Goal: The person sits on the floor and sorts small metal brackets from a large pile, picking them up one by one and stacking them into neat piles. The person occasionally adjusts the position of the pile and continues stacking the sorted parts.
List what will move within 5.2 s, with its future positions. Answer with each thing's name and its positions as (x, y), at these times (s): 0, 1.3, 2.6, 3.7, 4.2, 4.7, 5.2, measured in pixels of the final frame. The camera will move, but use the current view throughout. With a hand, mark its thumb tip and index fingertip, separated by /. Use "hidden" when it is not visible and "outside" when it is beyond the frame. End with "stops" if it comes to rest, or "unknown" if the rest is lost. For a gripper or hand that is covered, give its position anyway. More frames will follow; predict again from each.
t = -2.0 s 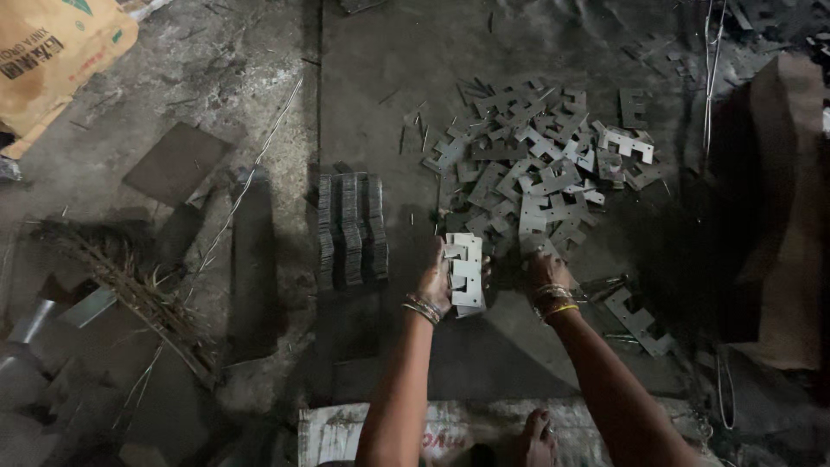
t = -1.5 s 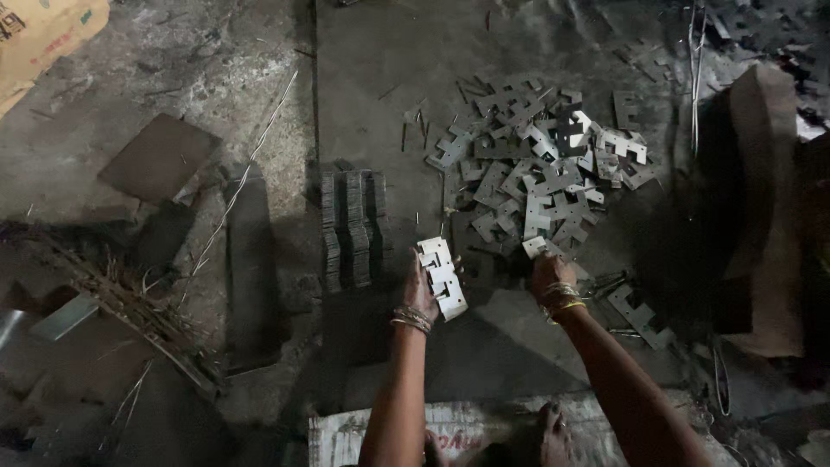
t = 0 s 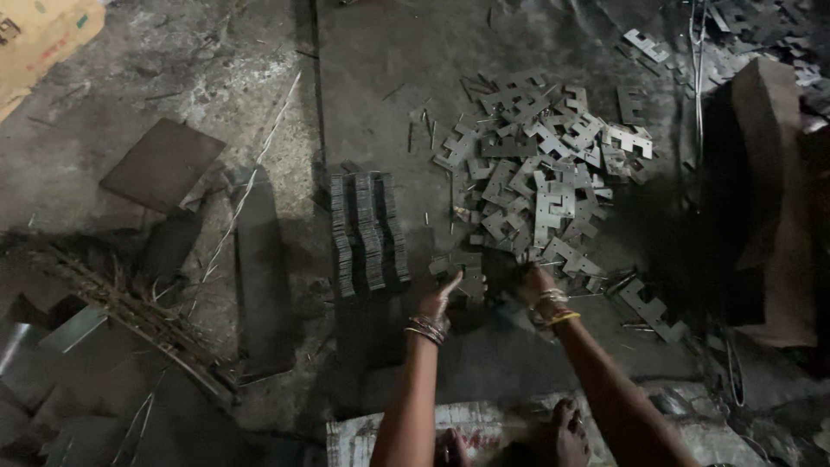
stack of E-shaped metal plates: (460, 276) (480, 288) (478, 282) (464, 285) (467, 289) (467, 279) (461, 278)
left hand: (462, 268)/(456, 261) (466, 251)/(476, 252) (468, 255)/(465, 239) (443, 251)/(465, 252) (437, 252)/(453, 249) (435, 251)/(448, 246) (425, 251)/(457, 253)
right hand: (513, 284)/(519, 271) (547, 296)/(537, 280) (573, 274)/(576, 244) (522, 269)/(518, 248) (537, 237)/(544, 228) (521, 238)/(521, 229) (530, 255)/(516, 228)

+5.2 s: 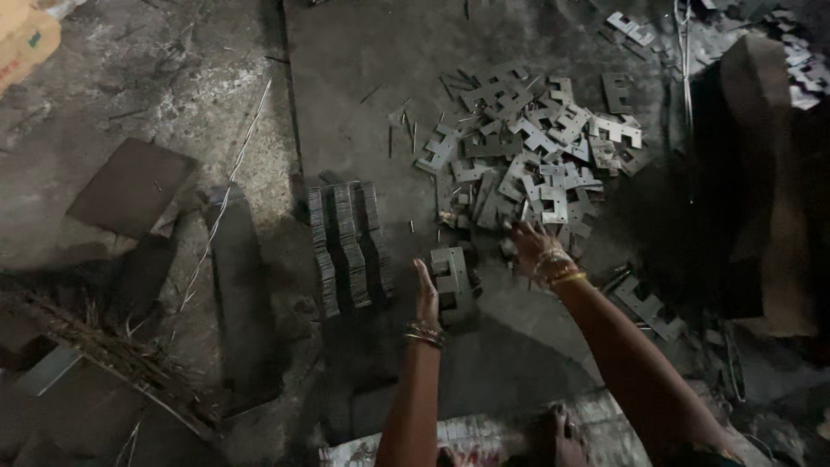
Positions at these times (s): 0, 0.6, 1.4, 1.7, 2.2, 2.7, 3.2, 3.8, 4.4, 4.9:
stack of E-shaped metal plates: (451, 283) (449, 287) (461, 286) (462, 292) (467, 297) (465, 289) (469, 289) (473, 295) (470, 297) (471, 304)
E-shaped metal plate: hidden hidden (520, 299) (520, 299) (488, 281) (465, 284) hidden hidden hidden hidden
left hand: (412, 258)/(446, 256) (419, 255)/(427, 249) (454, 265)/(459, 254) (432, 264)/(452, 246) (441, 261)/(452, 252) (445, 259)/(464, 256) (441, 269)/(450, 263) (442, 268)/(443, 264) (444, 265)/(454, 262) (440, 276)/(464, 256)
right hand: (521, 254)/(505, 226) (505, 242)/(512, 245) (548, 265)/(555, 261) (534, 275)/(546, 259) (533, 289)/(529, 266) (549, 294)/(540, 285) (535, 268)/(548, 263) (543, 296)/(559, 282) (533, 290)/(556, 281) (547, 277)/(535, 262)

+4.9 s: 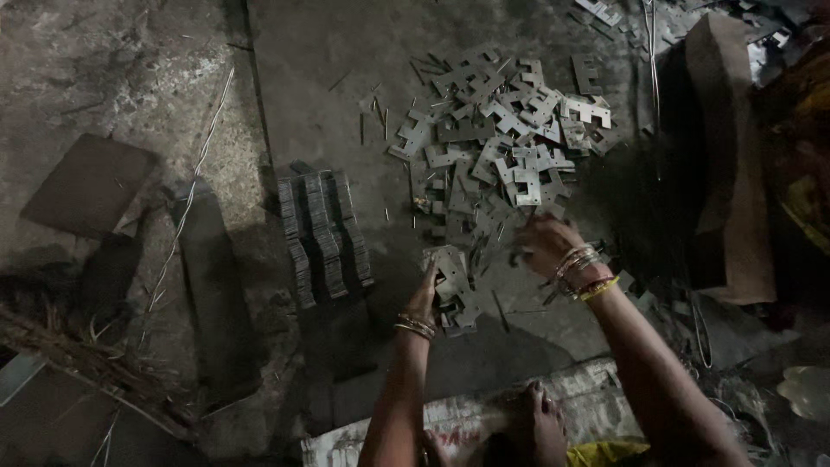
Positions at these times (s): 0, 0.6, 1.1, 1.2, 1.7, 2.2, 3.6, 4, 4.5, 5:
stack of E-shaped metal plates: (450, 288) (448, 293) (441, 287) (437, 287) (447, 281) (445, 281) (460, 300) (474, 299) (444, 295) (448, 286)
left hand: (419, 262)/(441, 241) (411, 262)/(428, 240) (423, 259)/(440, 245) (425, 260)/(438, 251) (440, 269)/(451, 265) (431, 262)/(436, 254) (476, 292)/(465, 263) (466, 306)/(461, 293) (399, 259)/(423, 247) (345, 207)/(342, 199)
right hand: (522, 258)/(510, 244) (521, 300)/(517, 264) (538, 233)/(558, 218) (530, 227)/(557, 212) (571, 240)/(605, 228) (588, 247)/(586, 235) (495, 276)/(482, 242) (478, 308)/(476, 275) (455, 309)/(463, 266) (449, 300)/(455, 269)

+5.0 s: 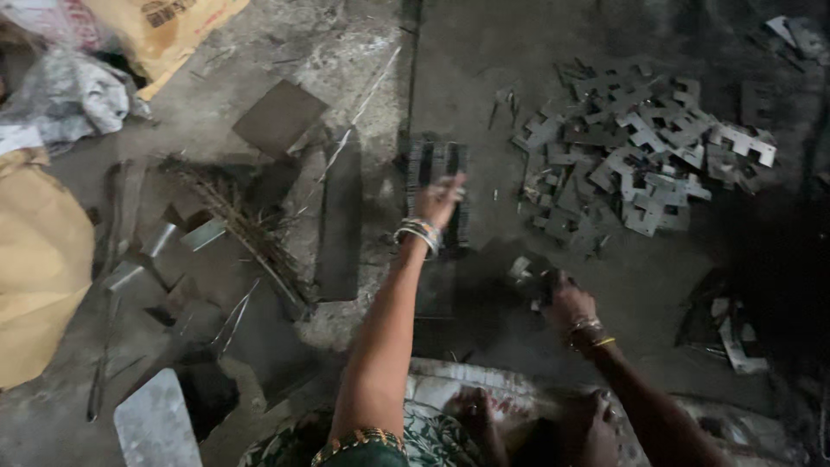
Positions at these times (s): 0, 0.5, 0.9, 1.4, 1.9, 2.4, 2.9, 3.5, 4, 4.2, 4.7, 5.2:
stack of E-shaped metal plates: (538, 284) (437, 273) (437, 257) (440, 248) (431, 271) stops
stack of E-shaped metal plates: hidden hidden hidden hidden hidden hidden hidden hidden (556, 240) (562, 243) (579, 255) (531, 251)
left hand: (466, 181)/(464, 175) (373, 254)/(382, 226) (390, 231)/(388, 220) (391, 228)/(395, 214) (500, 220)/(494, 214) (549, 256)/(551, 230) (517, 231)/(517, 205) (529, 289)/(525, 277) (574, 241)/(561, 220) (582, 247)/(562, 220) (594, 235)/(571, 220) (527, 213)/(541, 215)
right hand: (535, 297)/(549, 272) (444, 286)/(445, 253) (436, 265)/(460, 219) (456, 264)/(476, 221) (598, 276)/(604, 259) (596, 204)/(591, 179) (571, 193)/(564, 160) (597, 261)/(588, 251) (639, 244)/(660, 233) (641, 247)/(668, 237) (670, 286)/(667, 276) (642, 254)/(642, 254)

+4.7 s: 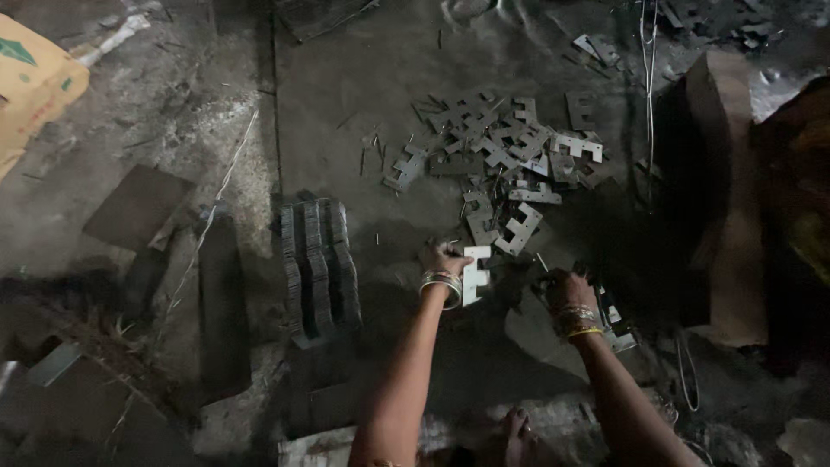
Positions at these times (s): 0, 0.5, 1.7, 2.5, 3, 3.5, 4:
stack of E-shaped metal plates: (469, 274) (422, 283) (457, 283) (461, 295) (450, 296) (449, 296) (434, 280)
left hand: (477, 253)/(455, 243) (409, 249)/(423, 247) (443, 274)/(441, 258) (453, 279)/(448, 271) (442, 282)/(440, 278) (440, 293)/(439, 273) (423, 272)/(440, 269)
right hand: (551, 282)/(548, 274) (520, 261)/(522, 260) (505, 237)/(508, 228) (526, 253)/(536, 232) (539, 265)/(532, 242) (522, 277)/(507, 264) (483, 298)/(483, 280)

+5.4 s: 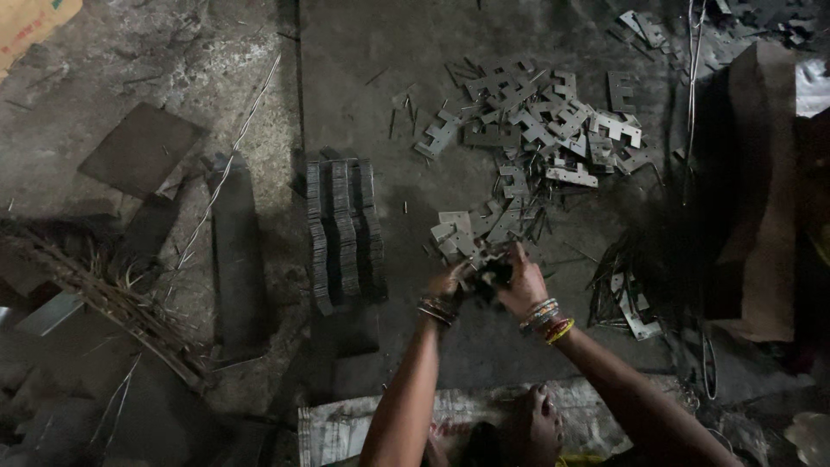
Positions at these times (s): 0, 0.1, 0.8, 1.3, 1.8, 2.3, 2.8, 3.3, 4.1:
stack of E-shaped metal plates: (460, 249) (460, 248) (450, 261) (464, 274) (455, 276) (459, 268) (461, 273) (465, 264) (458, 268)
left hand: (460, 266)/(479, 242) (466, 260)/(478, 238) (425, 242)/(450, 238) (432, 247)/(458, 246) (423, 247)/(430, 242) (443, 248)/(457, 259) (444, 252)/(458, 256) (449, 251)/(462, 246) (438, 249)/(442, 248)
right hand: (493, 278)/(504, 246) (499, 271)/(507, 243) (504, 281)/(520, 265) (502, 257)/(505, 243) (541, 302)/(525, 277) (544, 273)/(539, 255) (523, 239)/(499, 220) (574, 255)/(575, 246) (532, 257)/(539, 235)

